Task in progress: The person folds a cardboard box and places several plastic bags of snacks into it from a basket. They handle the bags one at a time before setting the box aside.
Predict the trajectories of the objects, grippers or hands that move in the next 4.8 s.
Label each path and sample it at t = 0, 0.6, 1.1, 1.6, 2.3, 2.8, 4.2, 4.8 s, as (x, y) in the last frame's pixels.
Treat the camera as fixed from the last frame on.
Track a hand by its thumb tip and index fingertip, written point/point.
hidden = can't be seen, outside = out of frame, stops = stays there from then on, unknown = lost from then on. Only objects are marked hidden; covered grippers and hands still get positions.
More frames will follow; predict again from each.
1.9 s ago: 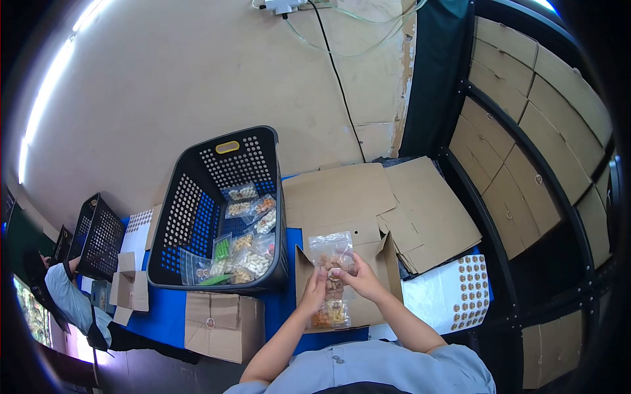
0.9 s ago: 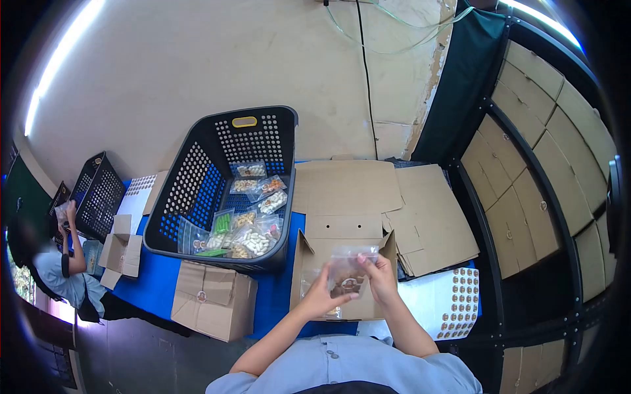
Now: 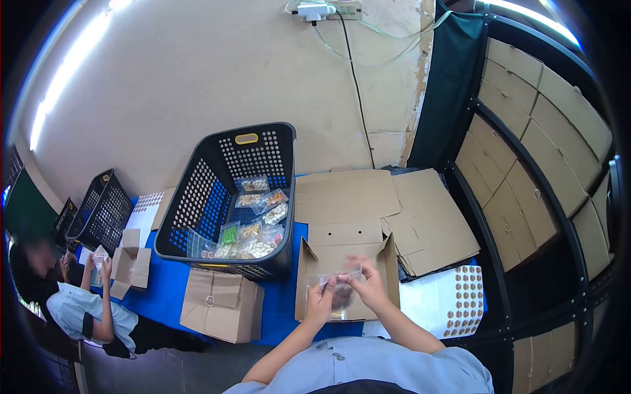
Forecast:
clear bag of brown snacks: (340, 293) (332, 275) (365, 264) (350, 299) (339, 291) (337, 272) (343, 283) (359, 261)
left hand: (333, 281)/(341, 277) (343, 285)/(330, 265) (328, 280)/(324, 265) (333, 282)/(339, 281) (338, 282)/(344, 280) (335, 281)/(339, 276) (353, 296)/(344, 276) (362, 298)/(355, 265)
right hand: (349, 271)/(352, 256) (338, 279)/(333, 264) (371, 259)/(372, 260) (345, 278)/(345, 266) (350, 274)/(348, 269) (351, 273)/(349, 260) (347, 276)/(354, 255) (370, 257)/(365, 254)

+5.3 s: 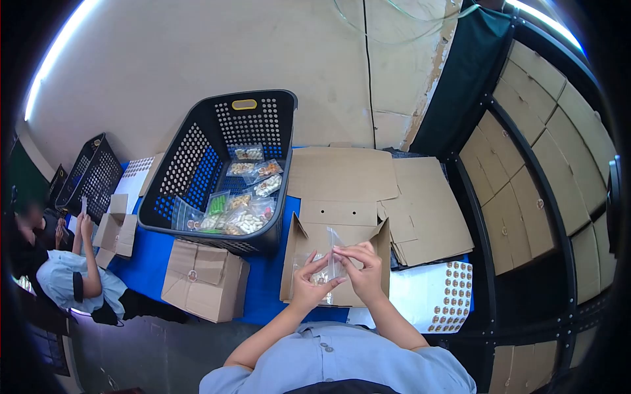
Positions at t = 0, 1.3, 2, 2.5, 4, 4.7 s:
clear bag of brown snacks: (334, 259) (340, 255) (343, 259) (324, 270) (323, 257) (351, 281)
left hand: (340, 281)/(328, 254) (340, 274)/(337, 258) (310, 253)/(306, 238) (317, 260)/(330, 254) (312, 257)/(313, 247) (311, 285)/(306, 277)
right hand: (336, 264)/(336, 251) (341, 253)/(339, 242) (352, 250)/(340, 242) (338, 254)/(336, 255) (334, 266)/(331, 259) (351, 284)/(369, 267)

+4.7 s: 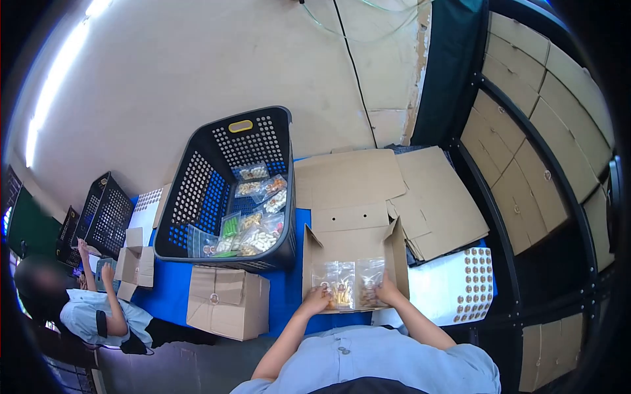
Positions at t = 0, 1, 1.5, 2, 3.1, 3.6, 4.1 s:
clear bag of orange ball snacks: hidden hidden hidden (273, 242) (297, 201) (308, 229) (266, 217)
left hand: (331, 293)/(325, 286) (163, 226)/(148, 222) (160, 226)/(155, 228) (159, 224)/(156, 228) (224, 219)/(228, 212) (318, 260)/(306, 231) (258, 240)/(252, 222)
right hand: (370, 286)/(386, 267) (211, 210)/(214, 208) (263, 261)/(263, 260) (253, 246)/(237, 223) (285, 212)/(267, 207) (333, 252)/(311, 240) (333, 255)/(326, 238)

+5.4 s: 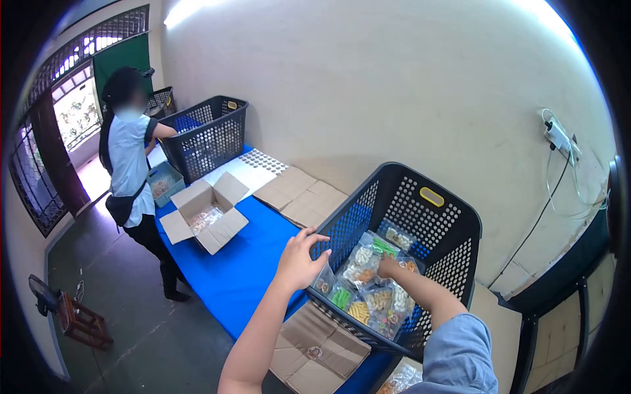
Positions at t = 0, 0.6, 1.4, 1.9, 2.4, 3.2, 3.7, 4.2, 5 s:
clear bag of green stick snacks: (383, 246) (397, 288) outside outside outside outside outside outside outside
left hand: (327, 253)/(326, 241) (320, 249)/(315, 231) outside/(465, 392) outside outside/(464, 391) outside outside (458, 392)/(456, 392) outside/(461, 389)
right hand: (379, 270)/(380, 264) (417, 286)/(413, 280) outside outside outside outside outside/(480, 391) outside (469, 393)/(469, 387)

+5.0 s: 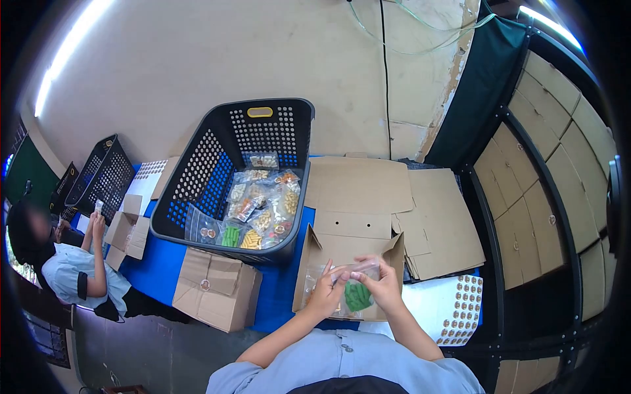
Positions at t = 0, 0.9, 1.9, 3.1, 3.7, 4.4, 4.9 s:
clear bag of green stick snacks: (358, 291) (354, 292) (354, 309) (360, 284) (369, 294) (374, 284) (376, 294)
left hand: (352, 279)/(354, 272) (348, 281)/(353, 277) (356, 280)/(370, 274) (351, 282)/(353, 272) (357, 295)/(353, 275) (372, 312)/(358, 267) (356, 290)/(342, 263)
right hand: (355, 275)/(354, 267) (365, 281)/(360, 266) (381, 285)/(381, 264) (364, 289)/(388, 256) (377, 289)/(368, 284) (379, 297)/(373, 272) (381, 282)/(380, 277)

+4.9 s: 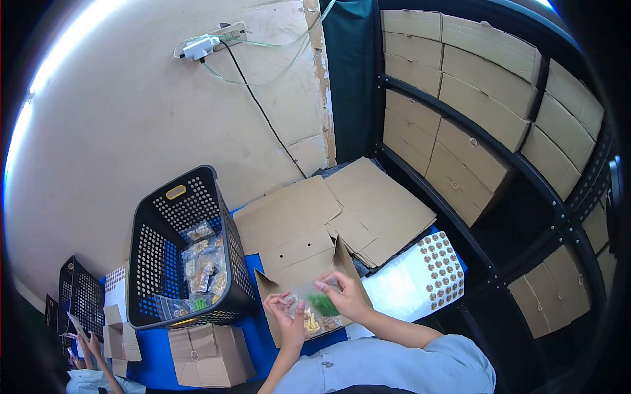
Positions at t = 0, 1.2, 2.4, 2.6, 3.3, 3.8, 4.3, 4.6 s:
clear bag of green stick snacks: (320, 299) (308, 298) (344, 301) (343, 303) (330, 307) (330, 307) hidden hidden
left hand: (301, 305)/(281, 288) (311, 307)/(307, 297) (298, 325)/(299, 320) (285, 326)/(287, 319) (150, 303)/(124, 276) (148, 301)/(122, 280) (139, 295)/(132, 288) (138, 295)/(132, 289)
right hand: (319, 288)/(318, 284) (317, 286)/(313, 271) (338, 285)/(345, 270) (338, 295)/(347, 273) (239, 252)/(223, 222) (173, 283)/(167, 280) (196, 302)/(193, 302) (227, 307)/(218, 305)

